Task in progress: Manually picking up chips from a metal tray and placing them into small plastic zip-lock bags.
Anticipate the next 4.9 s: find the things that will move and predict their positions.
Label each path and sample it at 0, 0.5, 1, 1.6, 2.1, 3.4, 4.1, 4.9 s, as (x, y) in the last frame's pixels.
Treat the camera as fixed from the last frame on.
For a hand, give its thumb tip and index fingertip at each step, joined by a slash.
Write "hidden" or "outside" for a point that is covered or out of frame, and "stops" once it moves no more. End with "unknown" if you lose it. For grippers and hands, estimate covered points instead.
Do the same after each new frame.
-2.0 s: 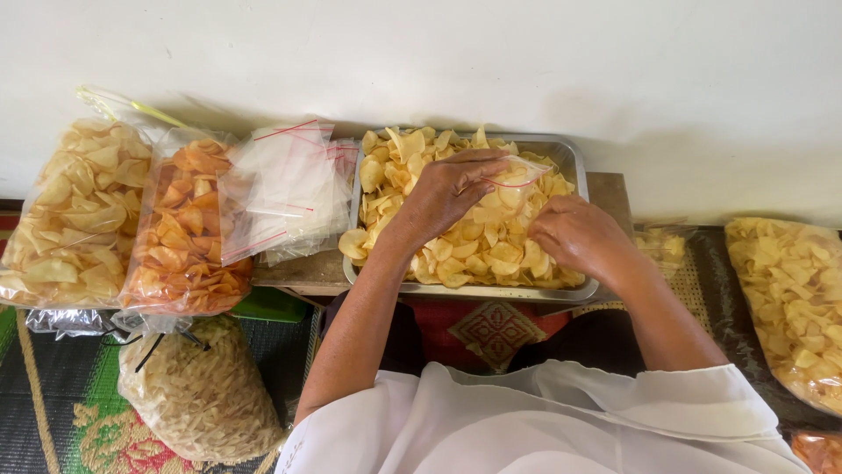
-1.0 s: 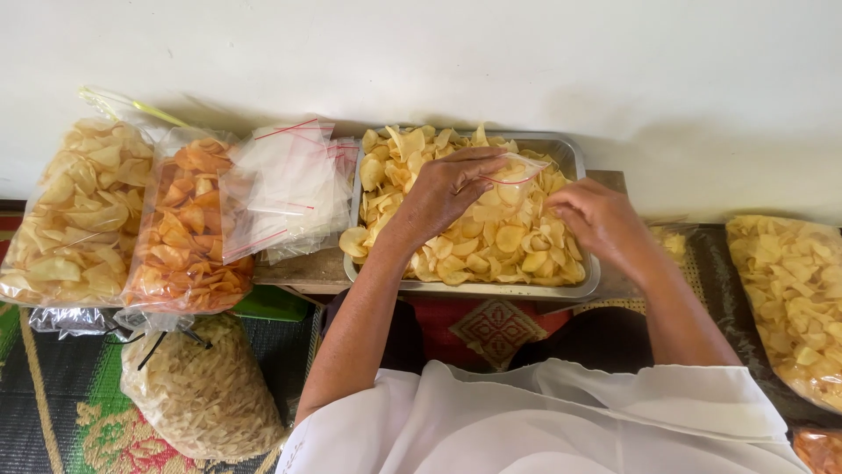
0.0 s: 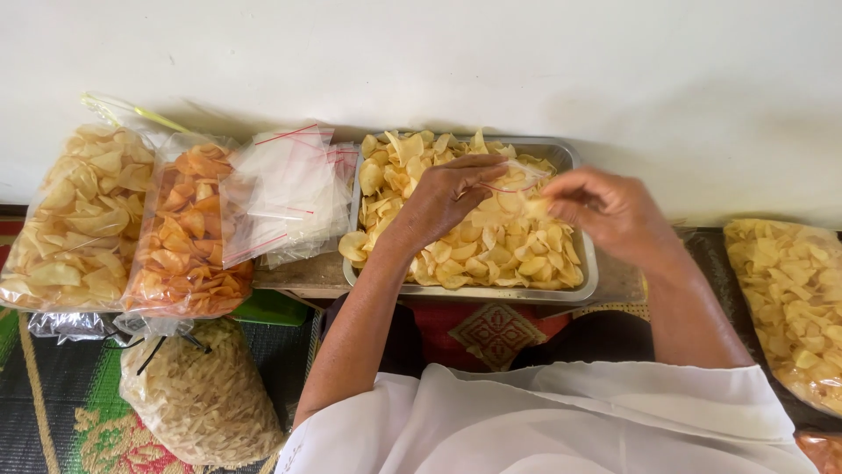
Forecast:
pinch of yellow chips: (537, 208) (531, 184) (524, 184) (515, 188) (512, 188) hidden hidden hidden
right hand: (550, 212)/(539, 199) (546, 186)/(533, 172) (544, 169)/(530, 165) (531, 178)/(519, 168) (529, 181)/(514, 169) (522, 189)/(506, 174) (519, 177)/(526, 181) (544, 180)/(534, 176)

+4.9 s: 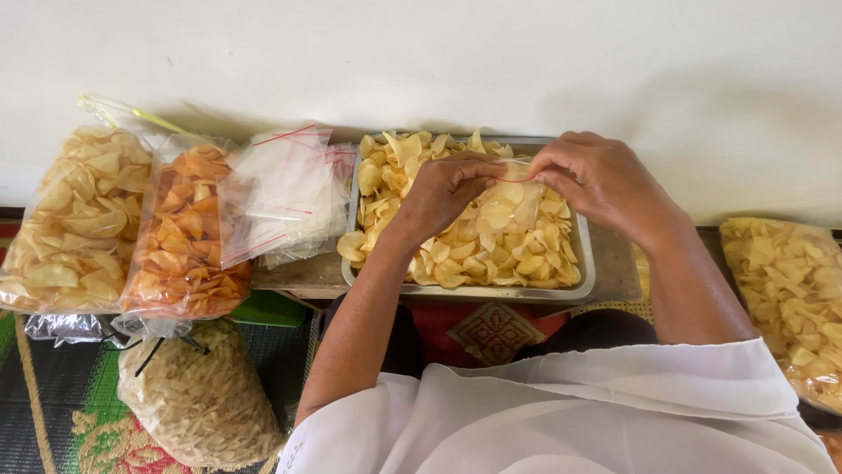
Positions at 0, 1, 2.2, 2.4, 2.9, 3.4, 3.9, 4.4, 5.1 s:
left hand: (492, 180)/(506, 171) (497, 169)/(499, 158) (494, 155)/(504, 147) (498, 155)/(504, 147) (521, 162)/(518, 151) (521, 160)/(516, 155) (517, 157)/(516, 153) (515, 153)/(517, 150) (515, 149)/(516, 147)
right hand: (542, 178)/(532, 175) (544, 176)/(542, 169) (528, 173)/(533, 135) (531, 171)/(533, 142) (524, 172)/(528, 157) (517, 167)/(521, 156) (515, 166)/(521, 157) (522, 163)/(523, 157) (530, 159)/(531, 158)

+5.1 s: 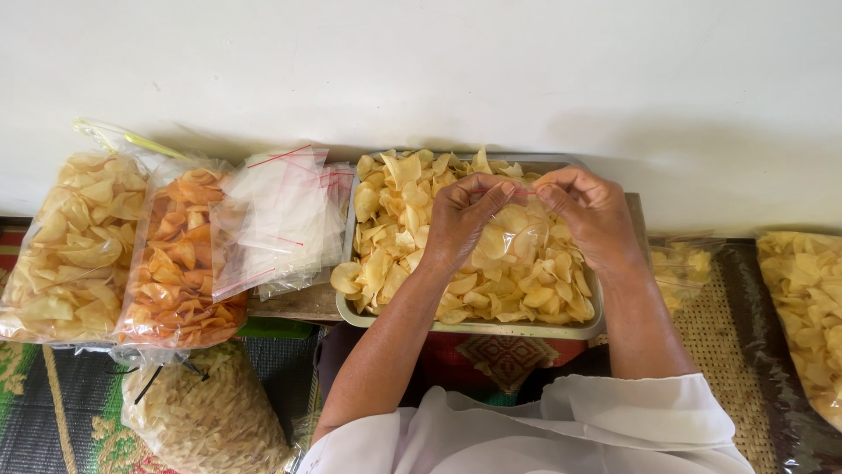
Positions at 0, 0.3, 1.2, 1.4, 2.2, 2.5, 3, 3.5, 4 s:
left hand: (519, 181)/(521, 177) (518, 179)/(520, 176) (512, 178)/(515, 176) (509, 179)/(515, 175) (520, 191)/(520, 180) (514, 192)/(514, 181) (499, 189)/(497, 180) (522, 201)/(515, 177) (525, 198)/(523, 188)
right hand: (537, 189)/(538, 187) (539, 192)/(543, 186) (555, 188)/(556, 182) (550, 193)/(552, 181) (546, 195)/(549, 189) (547, 195)/(551, 190) (551, 194)/(554, 186) (526, 202)/(531, 188) (527, 203)/(530, 192)

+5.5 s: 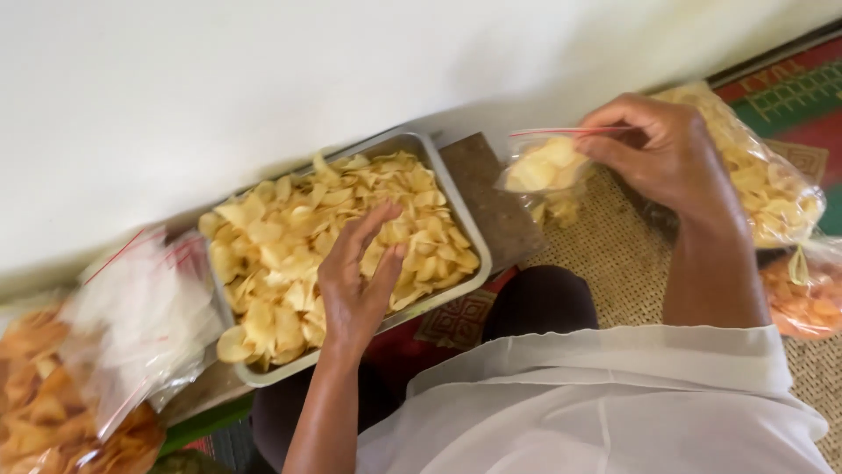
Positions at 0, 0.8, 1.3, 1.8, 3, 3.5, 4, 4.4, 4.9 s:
small zip-lock bag of chips: (546, 163) (613, 185) (584, 182) (586, 170) hidden hidden hidden hidden hidden
empty clear zip-lock bag: hidden hidden hidden hidden hidden (138, 310) (147, 299) (86, 289) (268, 269)
left hand: (400, 246)/(385, 204) (329, 327)/(340, 292) unknown
right hand: (583, 145)/(580, 142) (637, 172)/(635, 175) (596, 163)/(598, 168) (605, 152)/(599, 149) (358, 222)/(341, 223) (175, 285)/(170, 291) (186, 278)/(179, 296) (144, 240)/(123, 252) (333, 279)/(294, 315)

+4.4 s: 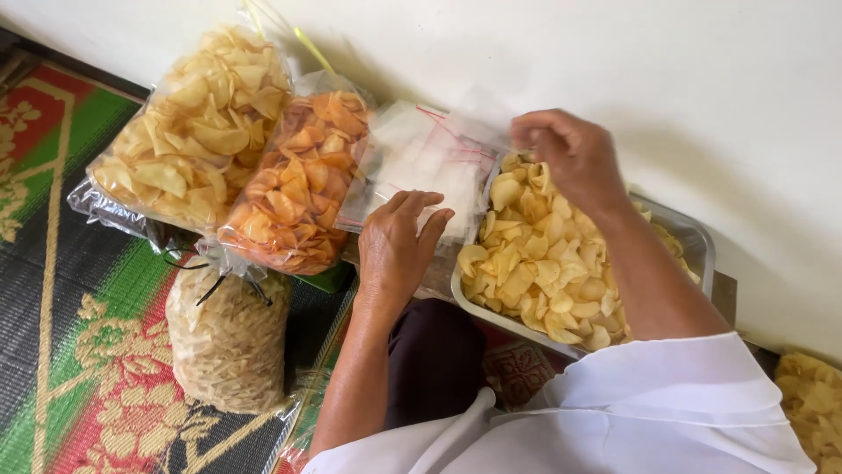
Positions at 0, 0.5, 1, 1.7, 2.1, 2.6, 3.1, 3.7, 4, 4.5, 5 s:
empty clear zip-lock bag: (476, 129) (600, 241) (712, 260) (697, 270) (697, 272) (692, 240) (731, 214) (690, 240) (700, 255) (691, 218) (692, 227)
left hand: (448, 212)/(440, 200) (581, 222)/(583, 178) (699, 248)/(687, 242) (698, 266)/(696, 258) (707, 276)/(688, 268) (700, 272)/(717, 251) (700, 252)/(703, 248) (710, 266)/(693, 264) (714, 270)/(700, 270) (712, 267)/(692, 274) (716, 272)/(698, 282)
right hand: (544, 137)/(519, 129) (669, 303)/(628, 302) (745, 256)/(753, 227) (714, 263)/(719, 246) (710, 272)/(706, 254) (737, 255)/(737, 255) (699, 264)/(717, 251) (697, 277)/(702, 248) (705, 276)/(698, 257) (708, 270)/(708, 259) (691, 287)/(688, 266)

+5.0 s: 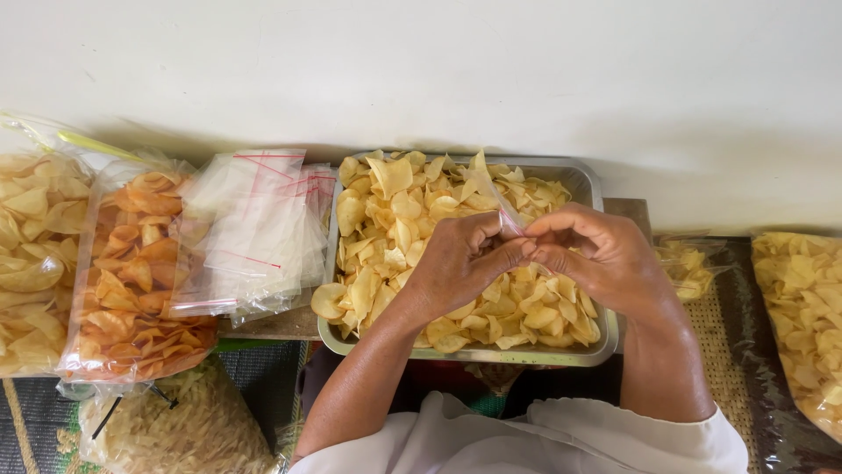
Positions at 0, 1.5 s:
empty clear zip-lock bag: (497, 200) (524, 243)
left hand: (532, 243)/(526, 255) (500, 219)/(514, 186)

